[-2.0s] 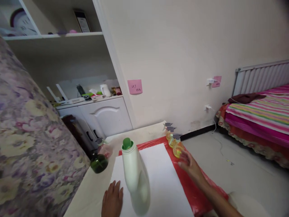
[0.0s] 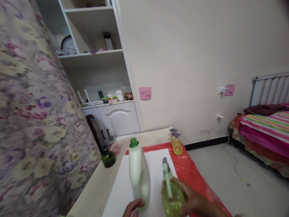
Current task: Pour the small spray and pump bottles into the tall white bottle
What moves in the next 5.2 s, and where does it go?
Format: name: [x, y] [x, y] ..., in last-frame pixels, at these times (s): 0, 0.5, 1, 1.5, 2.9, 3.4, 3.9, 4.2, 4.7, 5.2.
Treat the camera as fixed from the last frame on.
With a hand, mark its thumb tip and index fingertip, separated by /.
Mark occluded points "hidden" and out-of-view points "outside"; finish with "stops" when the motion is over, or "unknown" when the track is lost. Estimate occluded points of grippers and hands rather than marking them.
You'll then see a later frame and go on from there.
yellow-green ribbed spray bottle: [173, 199] outside outside outside outside outside outside outside outside outside
gray and green trigger spray head: [166, 170] [163, 188] [159, 211] [159, 216] [155, 208] [155, 207] [137, 200] [132, 205] [132, 203] [107, 197]

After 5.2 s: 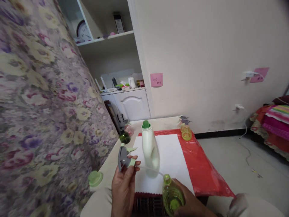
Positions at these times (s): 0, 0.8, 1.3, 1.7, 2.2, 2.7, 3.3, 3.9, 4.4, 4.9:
yellow-green ribbed spray bottle: [173, 197] [177, 158] [163, 128] [158, 126] [157, 125] [157, 124] stops
gray and green trigger spray head: [125, 158] [125, 151] [131, 155] stops
left hand: [134, 165]/[130, 158] [127, 156]/[127, 151] [131, 160]/[131, 158] stops
right hand: outside/[165, 184] [176, 166]/[175, 146] [161, 137]/[162, 122] [161, 134]/[158, 119] [161, 132]/[156, 118] [162, 130]/[157, 118] [162, 129]/[156, 116] stops

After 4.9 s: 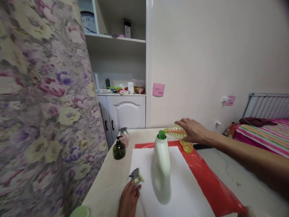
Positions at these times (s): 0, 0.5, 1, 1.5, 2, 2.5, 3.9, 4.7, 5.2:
yellow-green ribbed spray bottle: [177, 131] [177, 131] [176, 131] [176, 131] [175, 130] [175, 129] [172, 125] [179, 138] [190, 205]
gray and green trigger spray head: [135, 175] [135, 176] [135, 176] [136, 176] [136, 175] [135, 175] [134, 176] [136, 174] [127, 182]
left hand: [136, 181]/[136, 179] [136, 181]/[135, 179] [136, 182]/[135, 180] [136, 181]/[135, 179] [136, 181]/[135, 180] [136, 181]/[135, 179] [135, 181]/[134, 179] [137, 180]/[136, 176] [133, 189]/[128, 181]
right hand: [185, 137]/[175, 124] [185, 136]/[175, 124] [185, 136]/[175, 124] [185, 135]/[174, 124] [184, 134]/[173, 123] [185, 131]/[172, 122] [175, 136]/[166, 130] [180, 147]/[176, 129] outside/[183, 189]

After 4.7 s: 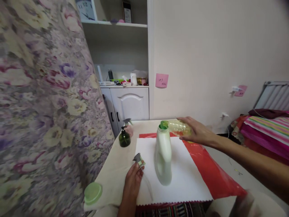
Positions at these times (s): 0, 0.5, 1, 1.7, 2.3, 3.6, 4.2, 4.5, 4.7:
yellow-green ribbed spray bottle: [179, 127] [188, 186] [193, 185] [203, 186] [205, 185] [214, 182] [214, 183] [211, 185] [213, 185]
gray and green trigger spray head: [139, 160] [130, 165] [158, 158] [185, 170] [184, 166] [190, 151] [194, 152] [192, 154] [195, 153]
left hand: [140, 164]/[139, 161] [135, 171]/[130, 164] [169, 166]/[158, 158] [196, 178]/[185, 170] [196, 174]/[186, 168] [199, 159]/[192, 154] [199, 162]/[196, 155] [200, 163]/[195, 159] [204, 162]/[196, 157]
right hand: [180, 136]/[177, 119] [194, 205]/[181, 173] [201, 206]/[186, 173] [211, 208]/[196, 172] [205, 201]/[196, 172] unknown

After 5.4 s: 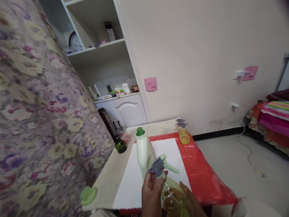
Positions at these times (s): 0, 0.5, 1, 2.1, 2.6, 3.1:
yellow-green ribbed spray bottle: [175, 198] [176, 201] [175, 200] [166, 200] stops
gray and green trigger spray head: [159, 166] [159, 170] [154, 172] [149, 171] [146, 171] [149, 171]
left hand: [161, 175]/[159, 165] [164, 177]/[162, 170] [156, 176]/[158, 172] [153, 177]/[153, 172] [151, 178]/[150, 172] [152, 178]/[151, 170]
right hand: [178, 181]/[167, 191] [177, 182]/[163, 191] [178, 179]/[163, 186] [173, 188]/[159, 192] [173, 190]/[161, 193] [176, 195]/[163, 197]

